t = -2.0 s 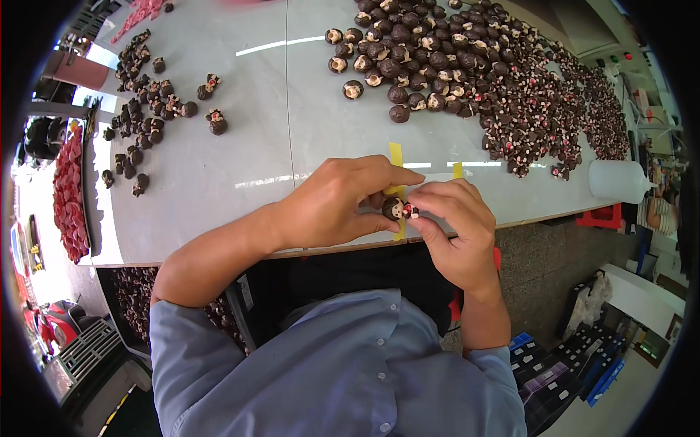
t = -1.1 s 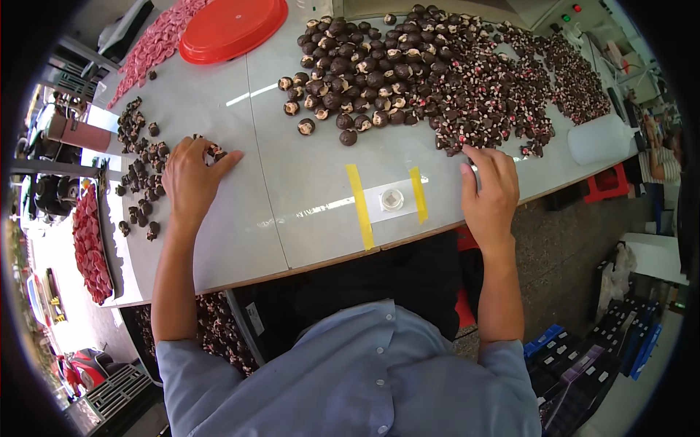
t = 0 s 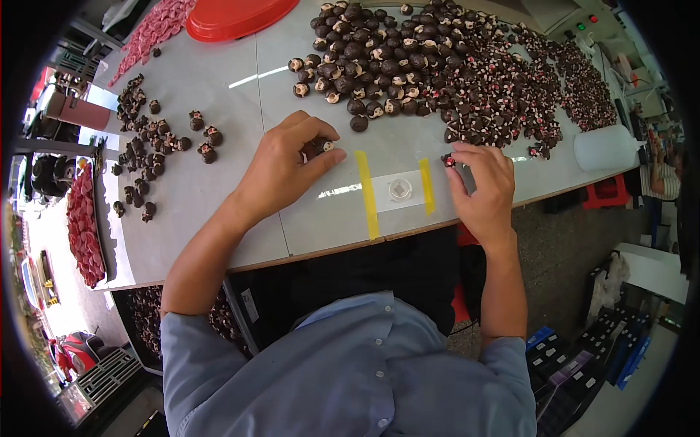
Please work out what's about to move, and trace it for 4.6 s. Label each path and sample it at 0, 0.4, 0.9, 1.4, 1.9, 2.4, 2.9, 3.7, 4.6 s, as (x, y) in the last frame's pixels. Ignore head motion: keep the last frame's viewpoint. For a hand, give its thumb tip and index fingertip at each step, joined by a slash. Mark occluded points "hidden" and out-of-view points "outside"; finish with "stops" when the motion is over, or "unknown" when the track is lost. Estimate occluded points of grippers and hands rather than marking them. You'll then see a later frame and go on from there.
brown doll head: (324, 146) (348, 176) (348, 183) (350, 187) (362, 195) (365, 201) (363, 211) hidden (205, 159)
small red and brown doll body: (450, 161) (449, 177) (415, 190) (410, 191) (412, 196) (392, 203) (391, 208) hidden (197, 168)
brown doll head: (359, 123) (359, 123) (359, 123) (359, 123) (359, 123) (359, 123) (359, 123) (359, 123) (342, 170)
small red and brown doll body: hidden hidden hidden hidden hidden hidden hidden (489, 155) (467, 171)
left hand: (337, 159)/(327, 139) (356, 190)/(359, 164) (356, 198)/(364, 174) (358, 202)/(363, 179) (368, 213)/(371, 185) (372, 221)/(373, 193) (376, 226)/(380, 189) (250, 133)/(216, 115) (345, 186)/(347, 161)
right hand: (455, 169)/(455, 155) (450, 186)/(451, 169) (432, 196)/(423, 178) (428, 195)/(415, 175) (419, 204)/(412, 181) (391, 210)/(387, 190) (384, 217)/(389, 190) (476, 152)/(494, 153) (461, 176)/(466, 164)

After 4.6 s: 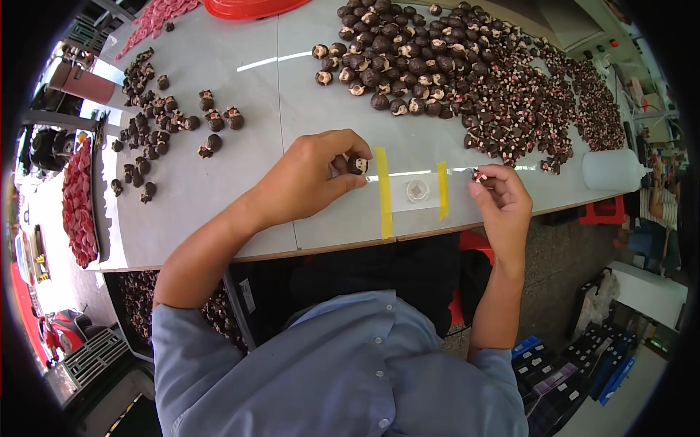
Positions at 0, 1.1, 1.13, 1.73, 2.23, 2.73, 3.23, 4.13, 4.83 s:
brown doll head: (358, 165) (360, 176) (359, 176) (374, 193) (377, 197) (374, 208) (300, 138) (229, 126) (229, 126)
small red and brown doll body: (479, 177) (420, 191) (420, 192) (414, 199) (389, 198) (388, 205) (291, 127) (225, 116) (225, 116)
left hand: (358, 181)/(362, 156) (369, 193)/(374, 167) (369, 194)/(373, 169) (379, 212)/(385, 183) (379, 214)/(387, 187) (379, 234)/(390, 191) (309, 142)/(280, 129) (376, 116)/(366, 95) (302, 147)/(294, 129)
right hand: (473, 182)/(478, 170) (443, 198)/(434, 181) (442, 198)/(434, 181) (432, 210)/(431, 189) (404, 209)/(407, 192) (391, 218)/(398, 194) (502, 167)/(507, 156) (476, 165)/(487, 157) (467, 159)/(471, 147)

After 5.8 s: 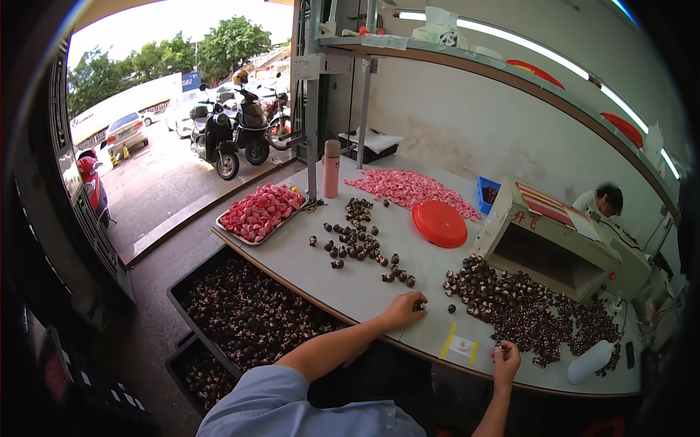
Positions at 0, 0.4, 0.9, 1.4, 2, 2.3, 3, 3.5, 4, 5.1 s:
brown doll head: (419, 305) (423, 312) (414, 312) (413, 315) (443, 332) (441, 328) (442, 332) (444, 337) (444, 339) (408, 292)
small red and brown doll body: (502, 349) (509, 357) (502, 350) (500, 353) (476, 351) (470, 348) (470, 348) (469, 345) (452, 338) (408, 287)
left hand: (426, 313)/(424, 302) (430, 321)/(429, 310) (417, 321)/(415, 309) (413, 325)/(414, 315) (438, 342)/(444, 331) (437, 341)/(444, 331) (439, 345)/(446, 334) (441, 348)/(447, 341) (441, 350)/(445, 344) (409, 300)/(405, 284)
right hand: (498, 347)/(501, 342) (503, 356)/(508, 350) (497, 354)/(504, 346) (496, 359)/(503, 349) (477, 360)/(480, 348) (474, 358)/(473, 345) (476, 357)/(474, 347) (471, 356)/(474, 343) (451, 352)/(457, 338) (501, 350)/(505, 343)

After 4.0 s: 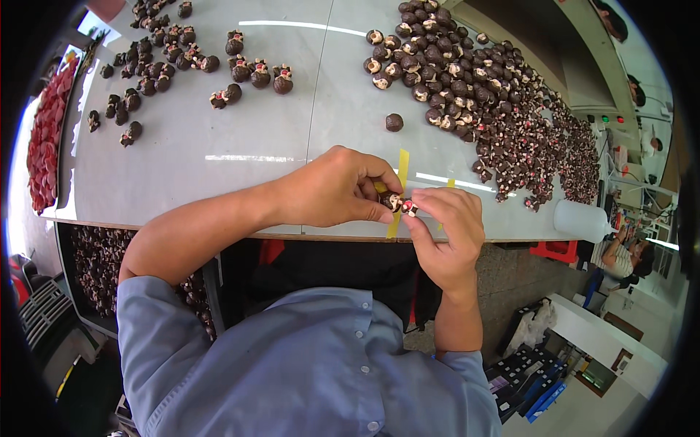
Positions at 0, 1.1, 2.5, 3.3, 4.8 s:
brown doll head: (392, 201) (293, 99) (274, 99) stops
small red and brown doll body: (409, 206) (296, 86) (272, 88) stops
brown doll head: (394, 122) (394, 122) (387, 181) (397, 190) (368, 165)
small red and brown doll body: hidden (484, 173) (445, 204) (445, 206) (370, 152)
left hand: (390, 220)/(392, 192) (299, 106)/(280, 80) (385, 197)/(394, 174) (391, 205)/(398, 184) (369, 181)/(360, 149)
right hand: (408, 215)/(418, 201) (483, 179)/(491, 170) (451, 210)/(451, 193) (451, 213)/(450, 196) (468, 196)/(479, 187)

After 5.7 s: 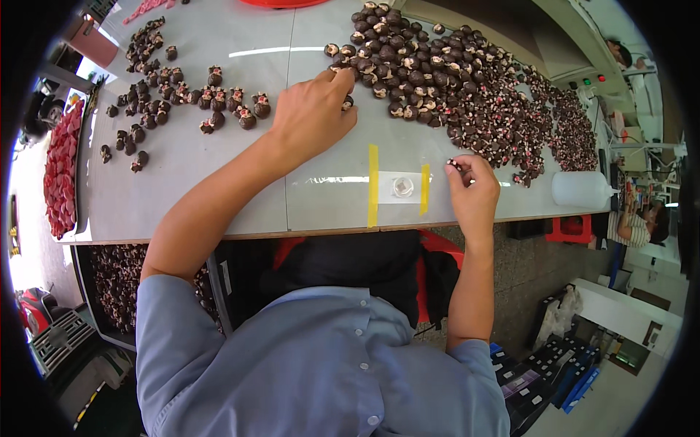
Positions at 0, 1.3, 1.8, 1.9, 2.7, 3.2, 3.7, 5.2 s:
brown doll head: (346, 103) (360, 156) (365, 168) (367, 171) (374, 180) (379, 190) (378, 191) (344, 165)
small red and brown doll body: (455, 166) (462, 171) (429, 189) (426, 190) (425, 193) (398, 194) (396, 194) (346, 153)
left hand: (353, 105)/(341, 91) (367, 171)/(371, 149) (371, 183)/(380, 161) (371, 187)/(379, 166) (376, 198)/(382, 173) (377, 207)/(384, 183) (377, 208)/(383, 184) (356, 170)/(341, 146)
right hand: (452, 168)/(459, 160) (459, 175)/(464, 165) (435, 193)/(432, 177) (432, 195)/(428, 178) (431, 198)/(426, 181) (400, 202)/(405, 183) (397, 203)/(401, 185) (464, 182)/(469, 173)

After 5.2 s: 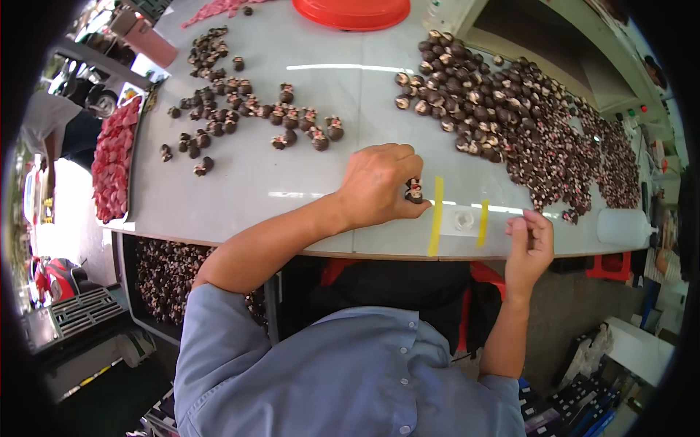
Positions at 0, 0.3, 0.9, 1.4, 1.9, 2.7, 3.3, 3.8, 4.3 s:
brown doll head: (413, 197) (355, 123) hidden hidden hidden hidden hidden hidden hidden
left hand: (421, 201)/(410, 178) (370, 125)/(346, 110) (373, 99)/(356, 69) (446, 108)/(433, 83) (434, 120)/(410, 78) (430, 160)/(404, 89) (418, 131)/(396, 86) (409, 126)/(400, 93) (471, 206)/(484, 207)
right hand: (518, 221)/(524, 212) (528, 225)/(531, 217) (521, 217)/(523, 212) (524, 211)/(536, 199) (495, 95)/(522, 79) (425, 115)/(429, 81) (521, 131)/(543, 115) (519, 169)/(540, 140) (512, 205)/(514, 193)

